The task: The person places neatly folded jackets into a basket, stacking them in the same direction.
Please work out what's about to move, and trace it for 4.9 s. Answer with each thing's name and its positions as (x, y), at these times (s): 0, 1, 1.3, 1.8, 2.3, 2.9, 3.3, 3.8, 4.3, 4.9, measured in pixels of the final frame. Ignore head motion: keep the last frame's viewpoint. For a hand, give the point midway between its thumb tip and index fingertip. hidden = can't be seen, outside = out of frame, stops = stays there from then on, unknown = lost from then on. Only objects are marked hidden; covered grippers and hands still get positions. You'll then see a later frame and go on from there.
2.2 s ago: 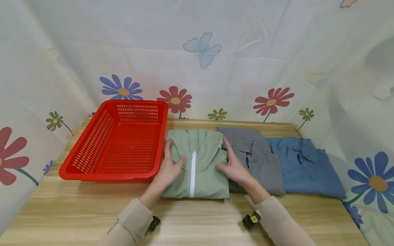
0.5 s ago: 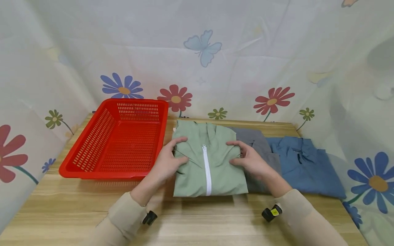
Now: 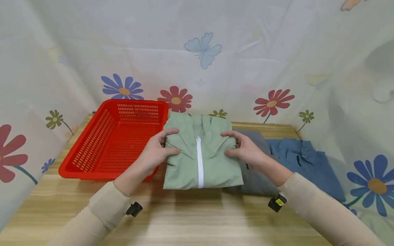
light green folded jacket with white zipper: (200, 151) (173, 138) (165, 135) (153, 133) (141, 132) (131, 134) (128, 136) (125, 138) (125, 139) (126, 147)
left hand: (176, 139) (151, 123) (143, 121) (130, 121) (119, 121) (111, 123) (109, 125) (105, 128) (106, 128) (106, 124)
right hand: (218, 142) (194, 129) (186, 126) (176, 125) (164, 125) (155, 126) (151, 127) (147, 130) (148, 130) (158, 128)

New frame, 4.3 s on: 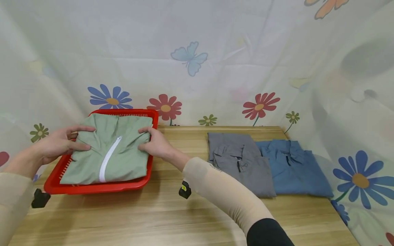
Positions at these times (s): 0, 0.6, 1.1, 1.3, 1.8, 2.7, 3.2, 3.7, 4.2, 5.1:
gray folded jacket: (241, 162) (241, 162) (241, 162) (241, 162) (241, 162) (241, 162) (241, 162) (226, 161) (219, 163) (200, 164)
left hand: (94, 138) (93, 134) (92, 135) (102, 136) (130, 144) (168, 167) (182, 180) (186, 178) (185, 171) (182, 165)
right hand: (137, 138) (148, 135) (162, 138) (170, 141) (184, 153) (221, 155) (236, 156) (232, 159) (223, 160) (208, 160)

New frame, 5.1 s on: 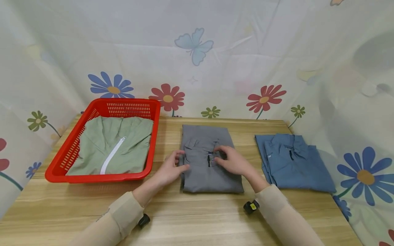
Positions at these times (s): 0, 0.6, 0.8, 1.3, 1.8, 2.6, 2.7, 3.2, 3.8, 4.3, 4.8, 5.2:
gray folded jacket: (209, 159) (209, 159) (210, 159) (209, 159) (210, 159) (211, 161) (211, 161) (212, 162) (212, 161) (207, 157) (198, 149) (187, 144)
left hand: (184, 157) (183, 149) (184, 148) (185, 144) (186, 143) (189, 145) (189, 146) (189, 147) (188, 143) (182, 137) (172, 129) (161, 124)
right hand: (210, 153) (229, 148) (227, 150) (224, 149) (224, 148) (225, 150) (225, 151) (226, 152) (226, 148) (222, 142) (214, 136) (204, 131)

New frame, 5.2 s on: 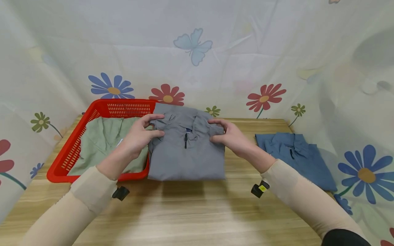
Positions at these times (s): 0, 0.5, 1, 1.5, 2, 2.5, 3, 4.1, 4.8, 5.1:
gray folded jacket: (187, 143) (172, 139) (158, 136) (142, 136) (130, 136) (121, 137) (115, 136) (119, 142) stops
left hand: (161, 123) (148, 120) (136, 117) (122, 117) (112, 118) (102, 119) (98, 118) (100, 119) (125, 127) (136, 132)
right hand: (204, 130) (192, 125) (179, 123) (166, 122) (155, 123) (145, 122) (140, 123) (159, 128) (175, 145) (186, 150)

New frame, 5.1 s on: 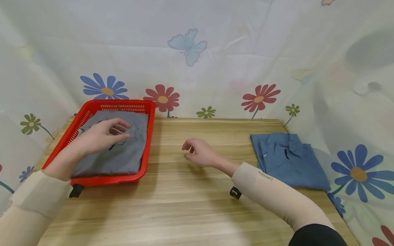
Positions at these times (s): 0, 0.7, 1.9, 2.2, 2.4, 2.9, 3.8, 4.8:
blue folded jacket: (289, 161) (289, 161) (289, 161) (288, 162) (287, 162) (279, 161) (247, 159) (227, 159)
left hand: (130, 133) (141, 142) (170, 167) (178, 174) (180, 177) (186, 182) (189, 172) (188, 164)
right hand: (181, 151) (204, 159) (263, 146) (273, 151) (272, 153) (263, 153) (236, 151) (222, 149)

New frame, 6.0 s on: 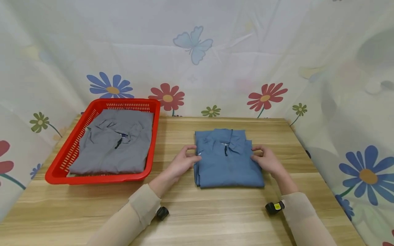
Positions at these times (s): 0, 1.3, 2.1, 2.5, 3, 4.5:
blue folded jacket: (226, 159) (208, 160) (207, 160) (207, 162) (209, 164) (184, 142)
left hand: (195, 151) (183, 146) (184, 145) (184, 149) (185, 151) (157, 127)
right hand: (246, 152) (227, 156) (225, 153) (225, 152) (224, 157) (202, 134)

